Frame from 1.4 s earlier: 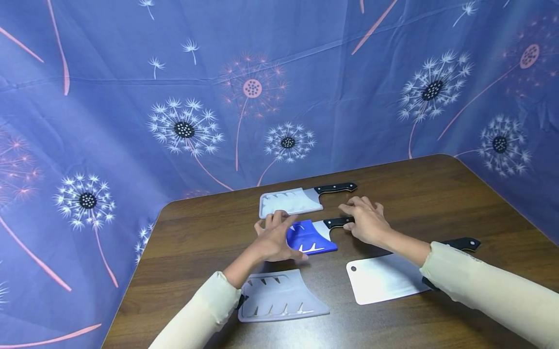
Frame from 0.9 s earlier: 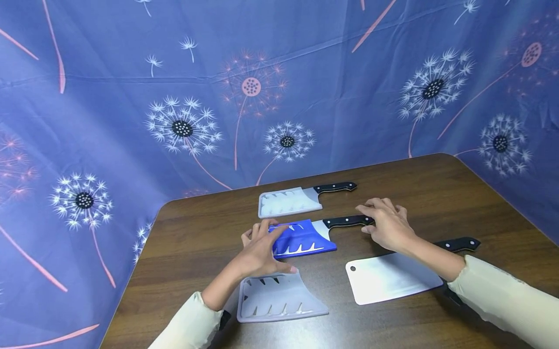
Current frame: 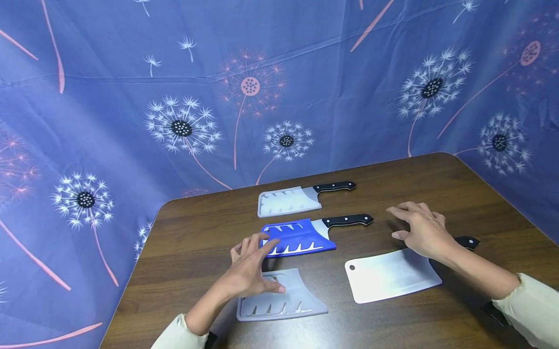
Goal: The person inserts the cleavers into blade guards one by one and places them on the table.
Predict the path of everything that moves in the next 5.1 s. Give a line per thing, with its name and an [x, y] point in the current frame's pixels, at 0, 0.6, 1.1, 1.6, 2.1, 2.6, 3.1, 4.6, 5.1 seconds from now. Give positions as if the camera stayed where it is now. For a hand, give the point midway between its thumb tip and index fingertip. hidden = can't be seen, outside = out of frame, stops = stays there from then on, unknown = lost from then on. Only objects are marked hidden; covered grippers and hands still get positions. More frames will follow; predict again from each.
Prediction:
large steel cleaver with black handle: [404, 271] [404, 271] [404, 271] [404, 271] [404, 271] [404, 270] [404, 269] [397, 244] [393, 236]
large translucent white blade guard: [277, 297] [277, 297] [277, 297] [277, 297] [277, 297] [278, 294] [277, 293] [274, 272] [272, 257]
left hand: [287, 266] [284, 273] [285, 280] [286, 291] [287, 296] [287, 297] [287, 297] [281, 275] [280, 259]
right hand: [399, 223] [412, 224] [425, 228] [433, 236] [434, 244] [432, 249] [435, 250] [441, 232] [443, 224]

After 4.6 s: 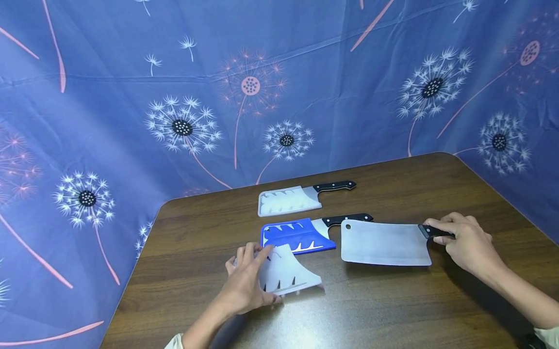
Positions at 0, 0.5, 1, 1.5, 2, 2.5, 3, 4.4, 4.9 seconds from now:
large steel cleaver with black handle: [397, 243] [394, 235] [390, 229] [387, 225] [384, 226] [379, 230] [378, 230] [371, 237] [359, 244]
large translucent white blade guard: [274, 271] [273, 256] [272, 252] [270, 247] [270, 245] [271, 245] [271, 246] [274, 250] [279, 255]
left hand: [281, 275] [281, 259] [281, 255] [279, 250] [278, 249] [279, 249] [281, 249] [282, 253] [287, 257]
right hand: [441, 232] [443, 223] [445, 216] [438, 213] [438, 212] [431, 216] [430, 216] [426, 219] [412, 224]

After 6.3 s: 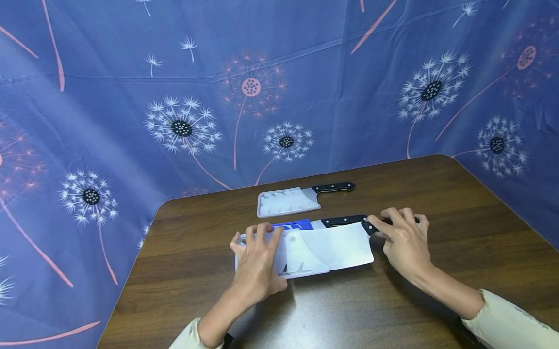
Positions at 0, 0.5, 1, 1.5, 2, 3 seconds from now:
large steel cleaver with black handle: [339, 247] [331, 255] [324, 261] [325, 266] [326, 273] [330, 283]
large translucent white blade guard: [280, 255] [296, 261] [300, 266] [303, 272] [303, 277] [308, 287]
left hand: [291, 258] [304, 264] [308, 267] [311, 274] [311, 280] [315, 291]
right hand: [385, 228] [370, 237] [360, 243] [361, 249] [359, 256] [361, 267]

